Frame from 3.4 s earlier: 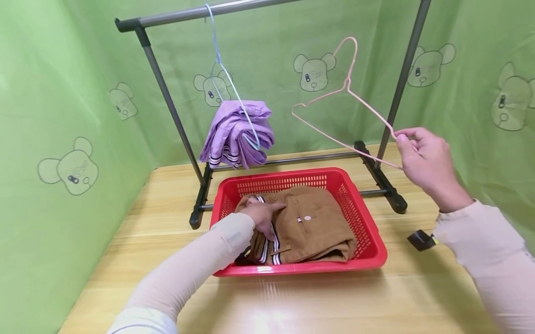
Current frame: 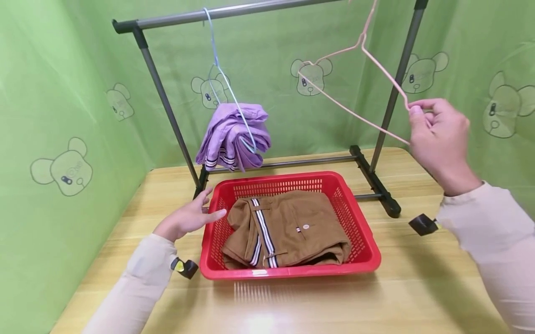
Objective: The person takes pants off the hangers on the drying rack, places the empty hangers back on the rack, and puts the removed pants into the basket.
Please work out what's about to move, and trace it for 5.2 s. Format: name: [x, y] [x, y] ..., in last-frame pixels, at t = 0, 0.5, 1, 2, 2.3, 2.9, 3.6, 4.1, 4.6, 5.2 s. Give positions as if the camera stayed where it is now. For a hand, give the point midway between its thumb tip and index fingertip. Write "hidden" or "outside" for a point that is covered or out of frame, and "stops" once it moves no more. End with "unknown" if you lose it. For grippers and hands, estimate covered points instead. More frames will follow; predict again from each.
pink wire hanger: [363, 76] [361, 62] [359, 63] [359, 74] [360, 76] [361, 79] stops
left hand: [232, 197] [231, 205] [232, 207] [230, 207] [230, 207] [230, 207] [230, 207] [230, 207] [231, 206] [227, 187]
right hand: [421, 107] [421, 92] [416, 89] [411, 97] [411, 101] [413, 121] [392, 164] [375, 181] [360, 187] [357, 188]

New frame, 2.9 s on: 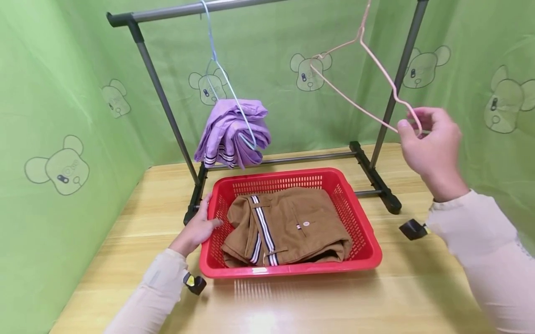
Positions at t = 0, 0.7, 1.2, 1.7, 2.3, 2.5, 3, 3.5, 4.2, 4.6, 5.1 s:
folded purple pants: [233, 133] [233, 133] [233, 133] [233, 133] [233, 133] [233, 133] [233, 133] [233, 133] [237, 121] [241, 128] [238, 134]
left hand: [230, 205] [230, 204] [230, 204] [230, 204] [226, 185] [224, 175] [235, 152] [252, 132] [264, 127] [249, 129] [226, 131]
right hand: [415, 116] [394, 160] [376, 178] [360, 183] stops

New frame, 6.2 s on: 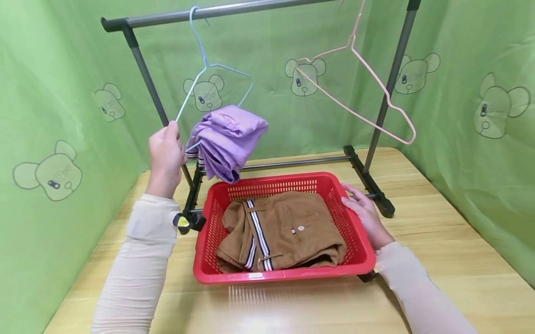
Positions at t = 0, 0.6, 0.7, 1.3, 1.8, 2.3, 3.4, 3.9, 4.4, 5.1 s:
left hand: [191, 130] [190, 130] [189, 130] [189, 128] [186, 126] [184, 126] [176, 130] [172, 133] [175, 133] [183, 141]
right hand: [354, 190] [354, 190] [354, 190] [354, 190] [354, 189] [353, 190] [350, 189] [359, 180] [366, 164] [349, 155]

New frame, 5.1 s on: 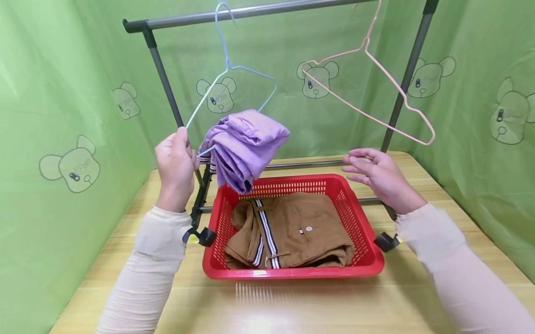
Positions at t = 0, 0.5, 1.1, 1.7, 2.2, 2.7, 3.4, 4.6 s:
light blue wire hanger: [229, 100] [235, 104] [238, 104] [243, 106] [246, 107] [247, 107] [249, 106] [251, 109]
folded purple pants: [244, 148] [248, 151] [252, 151] [257, 153] [259, 154] [261, 154] [264, 152] [264, 148]
left hand: [199, 139] [205, 143] [210, 143] [216, 148] [220, 149] [220, 149] [222, 151] [225, 158]
right hand: [361, 157] [343, 153] [320, 152] [307, 148] [295, 140] [287, 135] [291, 136] [291, 131]

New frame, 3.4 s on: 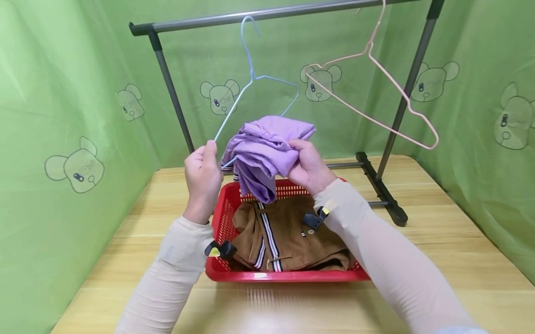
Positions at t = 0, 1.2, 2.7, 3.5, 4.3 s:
light blue wire hanger: [253, 109] [255, 111] [252, 112] [245, 116] [243, 119]
folded purple pants: [267, 154] [267, 150] [270, 134] [270, 125] [276, 122]
left hand: [226, 153] [228, 160] [228, 161] [222, 162] [221, 163]
right hand: [294, 139] [294, 133] [302, 122] [306, 115] [316, 114]

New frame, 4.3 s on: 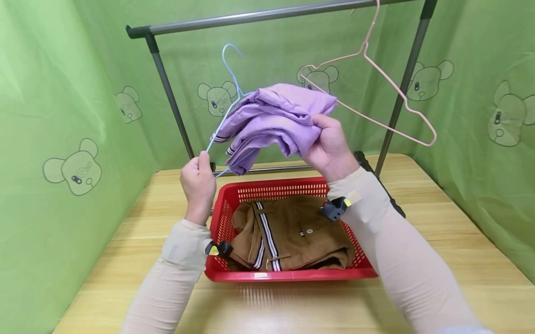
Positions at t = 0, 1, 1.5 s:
light blue wire hanger: [240, 120] [234, 132] [229, 132]
right hand: [312, 114] [323, 111] unknown

